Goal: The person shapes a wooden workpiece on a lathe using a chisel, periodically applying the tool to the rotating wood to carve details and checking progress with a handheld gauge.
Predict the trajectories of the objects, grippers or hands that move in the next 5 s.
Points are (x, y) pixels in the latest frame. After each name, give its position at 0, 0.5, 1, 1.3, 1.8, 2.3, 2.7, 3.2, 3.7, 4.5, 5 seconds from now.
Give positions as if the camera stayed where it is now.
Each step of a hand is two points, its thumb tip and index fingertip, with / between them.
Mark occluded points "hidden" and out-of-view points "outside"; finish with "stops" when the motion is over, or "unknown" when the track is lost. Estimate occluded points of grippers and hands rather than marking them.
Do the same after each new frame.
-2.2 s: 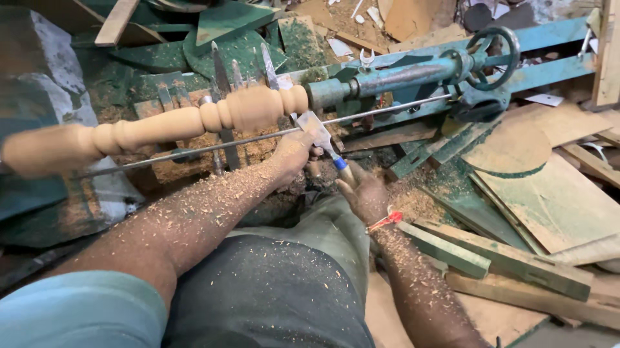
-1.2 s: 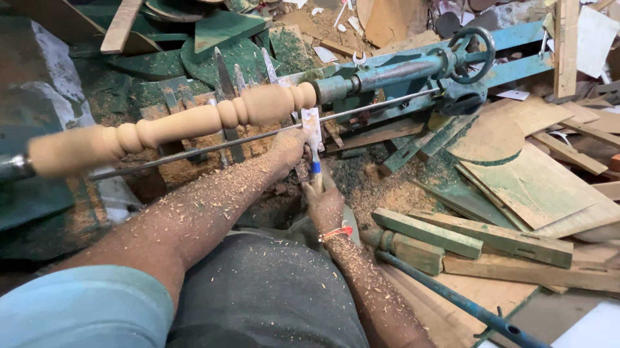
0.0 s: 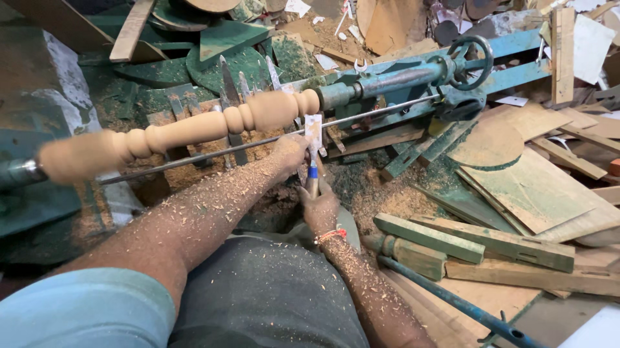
wide flat chisel with blue-banded wooden handle: (313, 162) (315, 161) (334, 179) (341, 180) (320, 194) (279, 181) (277, 174) (286, 162) (283, 163) (268, 172) (248, 175)
left hand: (309, 138)/(312, 151) (311, 139)/(312, 153) (303, 172)/(303, 177) (281, 202)/(278, 200) (276, 195)/(275, 194) (263, 156)/(276, 162) (263, 150)/(273, 155) (268, 146)/(279, 148) (264, 147)/(275, 152) (260, 145)/(267, 155) (246, 143)/(253, 154)
right hand: (299, 189)/(310, 182) (302, 194)/(319, 177) (341, 207)/(350, 187) (351, 211)/(357, 193) (332, 226)/(336, 201) (290, 220)/(295, 199) (278, 211)/(283, 191) (294, 187)/(297, 168) (284, 185)/(292, 166) (259, 200)/(269, 201) (225, 196)/(229, 191)

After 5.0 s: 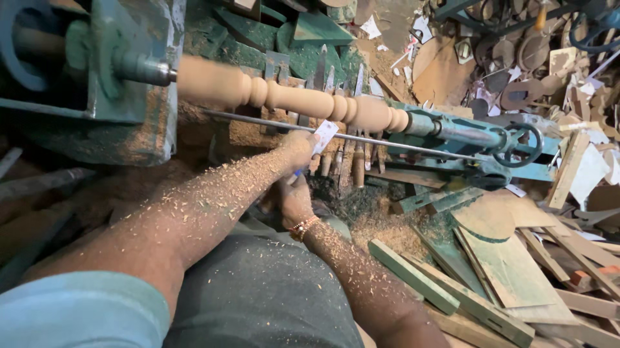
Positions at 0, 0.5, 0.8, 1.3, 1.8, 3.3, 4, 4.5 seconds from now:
wide flat chisel with blue-banded wooden handle: (304, 164) (294, 150) (293, 151) (301, 157) (314, 168) (321, 168) (296, 145) (298, 146)
left hand: (318, 137)/(314, 148) (309, 141)/(299, 142) (307, 139)/(295, 148) (311, 145)/(302, 157) (323, 150)/(323, 164) (329, 148)/(332, 159) (308, 137)/(299, 145) (309, 143)/(296, 144)
right hand: (279, 173)/(279, 171) (254, 166)/(259, 150) (262, 175)/(260, 156) (274, 178)/(275, 165) (295, 187)/(309, 178) (304, 194)/(313, 185) (255, 161)/(255, 150) (258, 174)/(258, 159)

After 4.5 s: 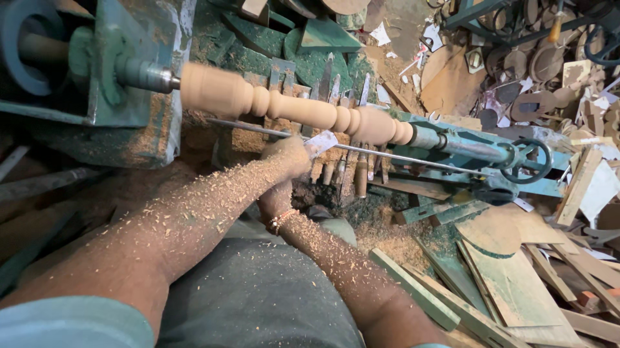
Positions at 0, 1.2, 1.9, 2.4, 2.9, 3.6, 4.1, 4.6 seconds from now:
wide flat chisel with blue-banded wooden handle: (301, 154) (322, 178) (344, 178) (321, 178) (334, 179) (352, 179) (335, 181) (314, 171)
left hand: (312, 152)/(299, 152) (330, 155)/(334, 168) (340, 159)/(342, 176) (329, 156)/(332, 168) (336, 157)/(335, 170) (344, 159)/(345, 171) (335, 158)/(334, 171) (327, 148)/(326, 162)
right hand: (259, 179)/(260, 164) (305, 199)/(328, 182) (341, 206)/(350, 193) (304, 207)/(316, 195) (324, 207)/(336, 191) (349, 201)/(361, 182) (320, 205)/(333, 191) (286, 190)/(296, 183)

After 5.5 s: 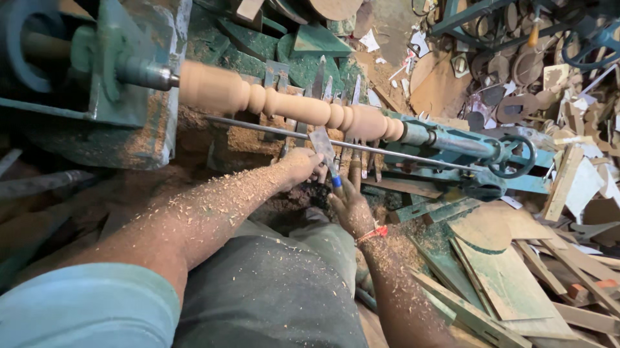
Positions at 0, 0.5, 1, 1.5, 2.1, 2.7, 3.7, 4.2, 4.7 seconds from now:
wide flat chisel with blue-banded wooden handle: (333, 172) (329, 172) (318, 176) (309, 174) (300, 170) (293, 166) (288, 164) stops
left hand: (321, 156)/(323, 170) (320, 155)/(321, 164) (315, 155)/(310, 163) (311, 152)/(306, 158) (303, 147)/(299, 155) (296, 142)/(293, 149) (291, 140)/(288, 147) stops
right hand: (331, 195)/(342, 175) (322, 195)/(330, 178) (303, 196)/(324, 178) (291, 192)/(303, 187) (279, 187)/(291, 181) (271, 184)/(289, 173) (265, 183)/(283, 176) (262, 182)/(282, 175) (261, 182)/(290, 158)

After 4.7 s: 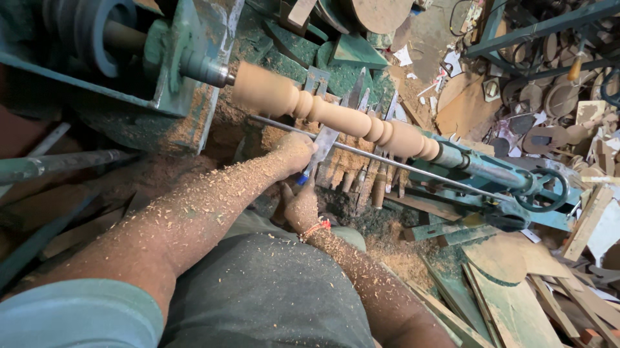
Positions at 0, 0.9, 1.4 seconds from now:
wide flat chisel with blue-banded wooden handle: (309, 170) (308, 168) (333, 188)
left hand: (317, 147)/(312, 154) (313, 145)/(307, 157) (335, 165)/(330, 176)
right hand: (284, 186)/(314, 166) (283, 187)/(306, 178) (316, 205)/(327, 204)

